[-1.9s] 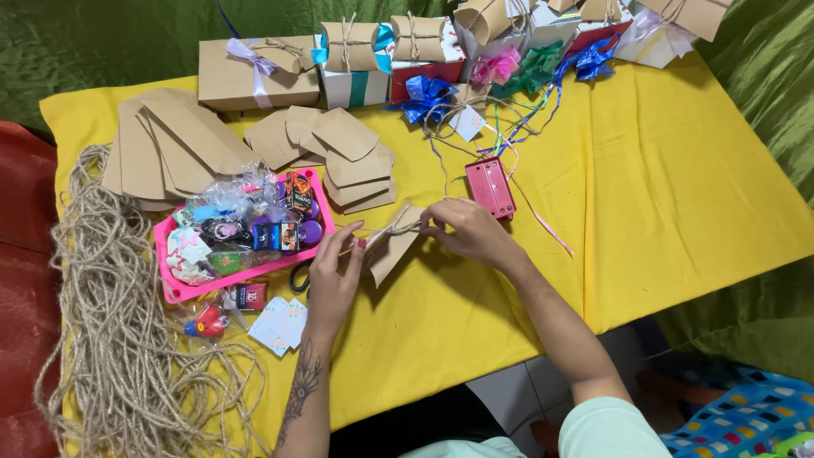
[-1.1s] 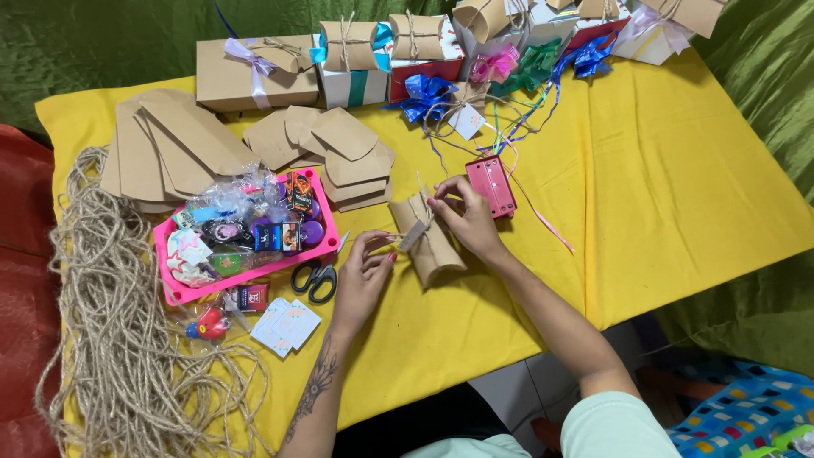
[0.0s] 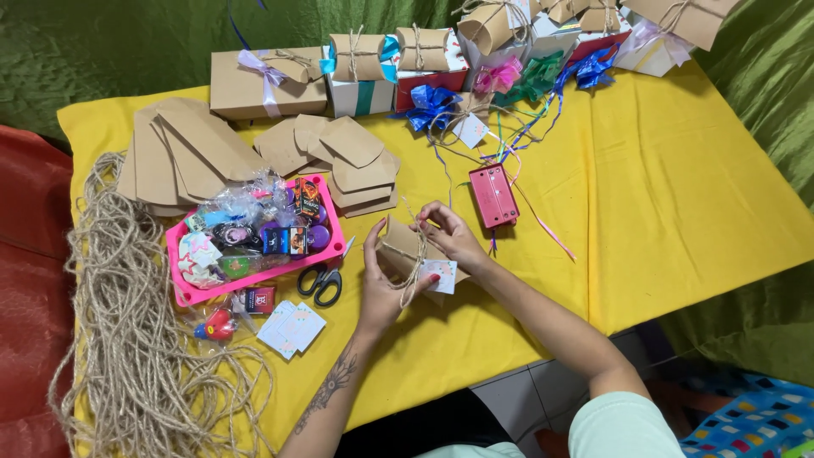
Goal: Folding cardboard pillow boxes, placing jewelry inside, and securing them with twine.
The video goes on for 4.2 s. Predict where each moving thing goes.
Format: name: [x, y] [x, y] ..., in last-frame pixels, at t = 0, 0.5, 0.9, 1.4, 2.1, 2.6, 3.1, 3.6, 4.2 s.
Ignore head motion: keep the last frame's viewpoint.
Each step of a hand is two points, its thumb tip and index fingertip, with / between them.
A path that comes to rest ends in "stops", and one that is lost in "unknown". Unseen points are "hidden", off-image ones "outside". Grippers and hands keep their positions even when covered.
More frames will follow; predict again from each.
left hand: [440, 280]/[381, 217] [408, 257]/[400, 224] [443, 300]/[430, 257] [403, 263]/[394, 257] [392, 250]/[390, 235] [404, 267]/[391, 261] [392, 252]/[376, 222] [397, 267]/[400, 241] [404, 271]/[400, 250]
right hand: [421, 221]/[424, 213] [429, 213]/[432, 207] [427, 217]/[426, 214] [438, 212]/[432, 211] [428, 211]/[422, 204] [427, 206]/[423, 222] [425, 213]/[418, 211] [426, 206]/[429, 226] [436, 198]/[429, 215]

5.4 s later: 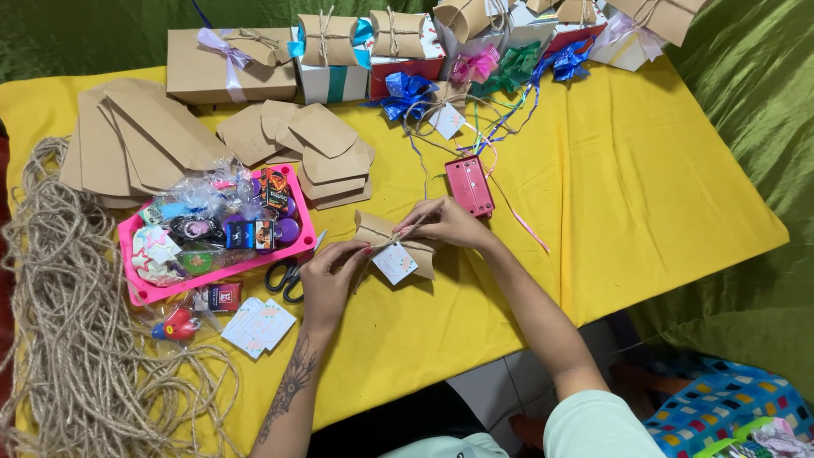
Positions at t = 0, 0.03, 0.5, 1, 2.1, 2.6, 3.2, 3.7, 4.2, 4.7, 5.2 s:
kraft pillow box with twine and tag: [393, 244] [393, 245] [394, 246] [394, 242] [400, 254] [403, 256] [384, 232] [381, 234] [381, 226] [384, 234] [377, 239]
left hand: [368, 250]/[369, 246] [365, 248]/[367, 245] [353, 236]/[352, 236] [373, 244]/[363, 242] [385, 258]/[367, 226] [390, 280]/[376, 227] [373, 254]/[351, 218] [362, 243]/[356, 224] [370, 260]/[329, 211] [344, 239]/[341, 223] [333, 236]/[354, 244]
right hand: [403, 238]/[397, 230] [403, 239]/[398, 231] [407, 244]/[403, 238] [400, 214]/[392, 212] [400, 218]/[389, 215] [406, 223]/[399, 212] [405, 201]/[407, 190] [400, 202]/[399, 200] [407, 193]/[404, 193] [406, 197]/[405, 194] [398, 206]/[400, 202]

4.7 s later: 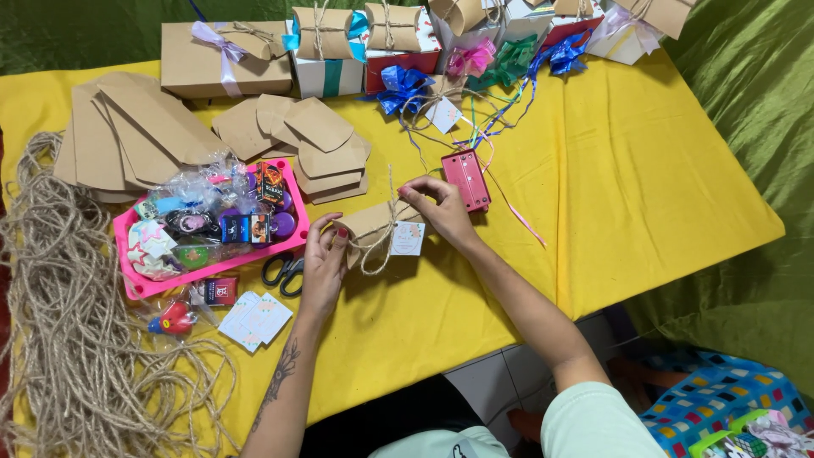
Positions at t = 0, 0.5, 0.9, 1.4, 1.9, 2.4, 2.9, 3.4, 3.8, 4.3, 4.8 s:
kraft pillow box with twine and tag: [380, 226] [373, 232] [384, 217] [385, 221] [381, 218] [367, 211] [523, 94] [518, 86] [510, 87] [510, 75] [510, 75]
left hand: [341, 231]/[338, 216] [329, 229]/[350, 237] [349, 238]/[334, 212] [329, 234]/[342, 242] [367, 246]/[331, 217] [352, 239]/[317, 215] [367, 241]/[356, 225] [373, 240]/[367, 228] [381, 247]/[373, 234] [367, 252]/[366, 250] [366, 300]/[360, 320]
right hand: [403, 189]/[401, 187] [395, 199]/[396, 195] [411, 182]/[412, 179] [409, 181]/[411, 179] [408, 182]/[408, 181] [402, 201]/[391, 187] [561, 95]/[569, 94] [548, 82]/[557, 83] [550, 80]/[552, 83] [527, 77]/[538, 69] [344, 262]/[335, 247]

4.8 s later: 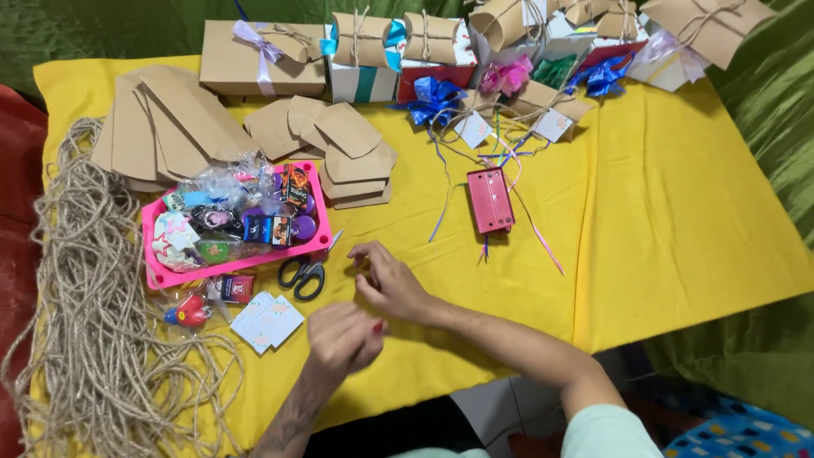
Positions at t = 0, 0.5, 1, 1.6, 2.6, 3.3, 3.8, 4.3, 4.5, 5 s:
long plain kraft pillow box: [198, 122] [196, 116] [191, 100] [196, 147] [375, 244] [376, 212] [393, 267] [399, 282] [397, 285] [393, 286]
left hand: [378, 322]/[370, 340] [211, 95]/[173, 86] [200, 110]/[169, 106] [246, 182]/[257, 195] [393, 282]/[376, 223] [398, 256]/[373, 213] [414, 289]/[389, 222] [414, 295]/[411, 242] [411, 298]/[409, 242] [410, 300]/[406, 244]
right hand: [358, 275]/[351, 259] [360, 276]/[351, 260] [355, 282]/[349, 270] outside [383, 292]/[380, 235] [386, 264]/[396, 217] [389, 289]/[408, 265] [402, 295]/[407, 299] [402, 297]/[395, 303] [398, 294]/[388, 297]

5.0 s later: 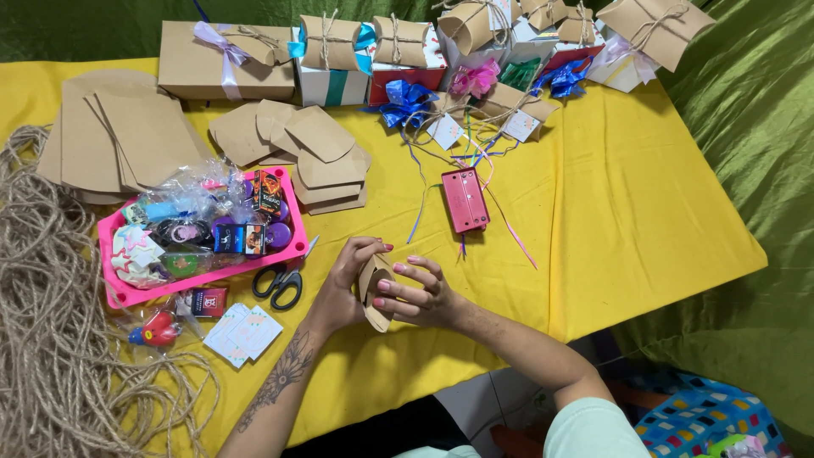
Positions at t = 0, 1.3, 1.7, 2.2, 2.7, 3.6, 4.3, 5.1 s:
long plain kraft pillow box: [375, 291] [365, 279] [328, 273] [315, 264] [308, 260] [349, 237] [362, 249] [353, 252]
left hand: [394, 305]/[388, 250] [378, 285]/[371, 228] [379, 265]/[360, 238] [367, 270]/[343, 236] [364, 272]/[337, 231] [371, 271]/[337, 230] [375, 274]/[343, 235] [357, 269]/[328, 242]
right hand: [382, 300]/[373, 304] [403, 302]/[401, 222] [333, 246]/[307, 242] [329, 246]/[296, 237] [296, 297]/[295, 286] [352, 204]/[361, 176] [345, 241]/[337, 227] [378, 211]/[336, 228]

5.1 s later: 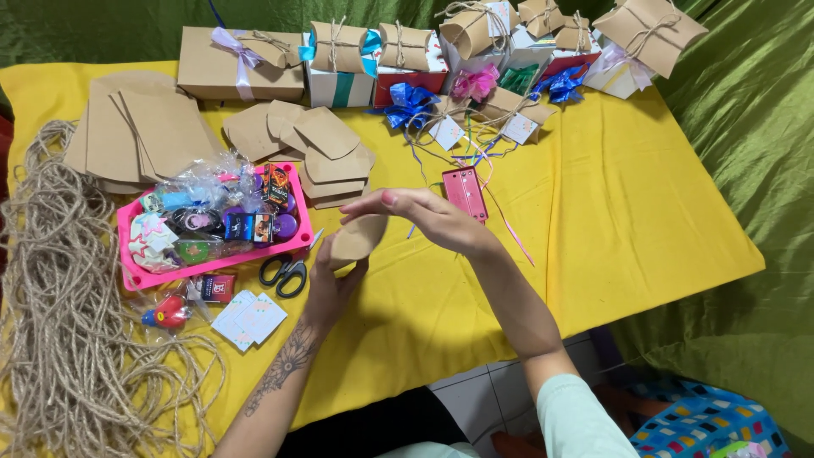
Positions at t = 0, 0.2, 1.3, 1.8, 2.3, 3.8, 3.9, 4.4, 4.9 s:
long plain kraft pillow box: [359, 239] [338, 238] [357, 258] [353, 240] [358, 217] [366, 258] [370, 262] [386, 278] [384, 271]
left hand: [363, 260]/[335, 232] [366, 251]/[334, 226] [361, 263]/[337, 242] [371, 261]/[331, 231] [365, 291]/[322, 222] [397, 289]/[378, 231] [399, 292]/[383, 228] [388, 271]/[382, 237] [395, 280]/[384, 236]
right hand: [383, 194]/[344, 210] [364, 227]/[326, 208] [339, 277]/[324, 248] [352, 217]/[340, 210] [377, 177]/[374, 155] [370, 306]/[374, 232] [374, 294]/[379, 233] [374, 281]/[378, 248] [368, 286]/[376, 246]

